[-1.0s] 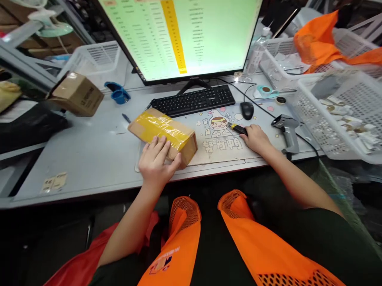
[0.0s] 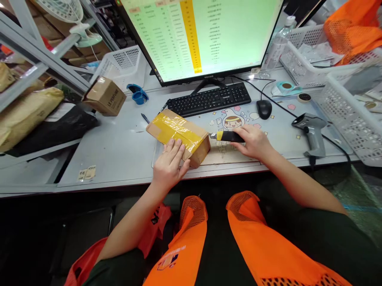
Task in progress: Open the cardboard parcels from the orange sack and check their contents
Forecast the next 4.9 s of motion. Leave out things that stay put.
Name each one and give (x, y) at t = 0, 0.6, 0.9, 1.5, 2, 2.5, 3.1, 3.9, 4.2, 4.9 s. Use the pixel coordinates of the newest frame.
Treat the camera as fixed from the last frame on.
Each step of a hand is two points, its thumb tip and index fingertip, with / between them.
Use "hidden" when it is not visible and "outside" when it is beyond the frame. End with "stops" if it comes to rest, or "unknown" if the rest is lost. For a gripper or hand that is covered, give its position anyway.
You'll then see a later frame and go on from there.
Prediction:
cardboard box with yellow tape: (179, 137) (177, 138) (176, 139) (173, 138) (179, 143) (195, 144) (197, 147) (195, 147) (193, 140) (183, 150)
black and yellow utility knife: (228, 137) (238, 153) (209, 161) (216, 145) (235, 140) (197, 153) (281, 127) (253, 137) (253, 137) hidden
flat white product box: hidden hidden hidden hidden hidden hidden hidden hidden (194, 138) (181, 146)
right hand: (229, 144)/(230, 133) (239, 159)/(238, 149) (215, 167)/(213, 154) (220, 151)/(217, 138) (239, 148)/(232, 133) (202, 156)/(202, 145) (280, 130)/(284, 126) (221, 142)/(219, 126) (221, 150)/(219, 130) (213, 164)/(214, 155)

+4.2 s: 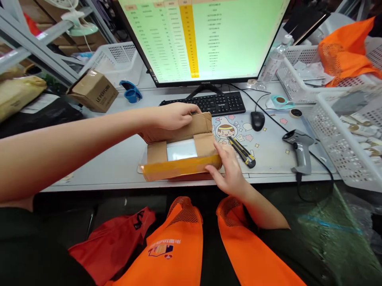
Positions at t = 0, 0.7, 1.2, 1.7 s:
cardboard box with yellow tape: (181, 151) (169, 161) (174, 170) (158, 161)
flat white product box: (181, 150) (166, 158) (175, 165) (171, 155)
left hand: (189, 119)/(199, 117) (153, 181)/(135, 178) (148, 187)/(104, 171) (140, 196)/(134, 164)
right hand: (209, 164)/(207, 144) (199, 179)/(202, 168) (198, 167)/(194, 153) (180, 170)/(173, 148)

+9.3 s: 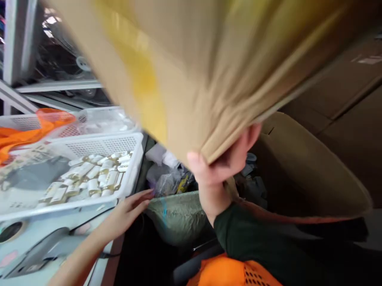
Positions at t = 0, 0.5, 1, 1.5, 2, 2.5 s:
cardboard box with yellow tape: (203, 68) outside hidden hidden hidden hidden
grey barcode scanner: (45, 253) (45, 253) (45, 253) (45, 253) (45, 253) (59, 258)
right hand: (173, 151)/(202, 117) outside/(238, 42) (111, 267)/(104, 258) unknown

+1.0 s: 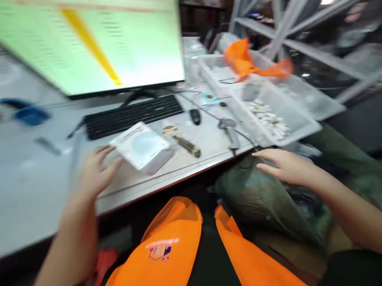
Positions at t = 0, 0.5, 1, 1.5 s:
flat white product box: (142, 148) (135, 151) (149, 159) (103, 158)
left hand: (127, 154)/(125, 144) (135, 163)/(121, 151) (118, 168)/(115, 152) (111, 181)/(103, 167)
right hand: (255, 165)/(249, 156) (149, 153)/(149, 147) (160, 155)/(160, 138) (222, 136)/(226, 137)

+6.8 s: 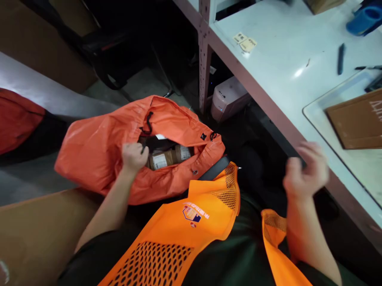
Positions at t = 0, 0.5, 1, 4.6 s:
black plastic-wrapped parcel: (156, 144) (212, 148) (332, 70) (332, 70)
brown parcel with white label: (164, 158) (164, 158) (164, 158) (173, 152)
left hand: (150, 146)/(144, 155) (197, 122)/(192, 136) (166, 155)/(156, 152) (175, 156)/(169, 162)
right hand: (289, 163)/(302, 150) (203, 178)/(214, 122) unknown

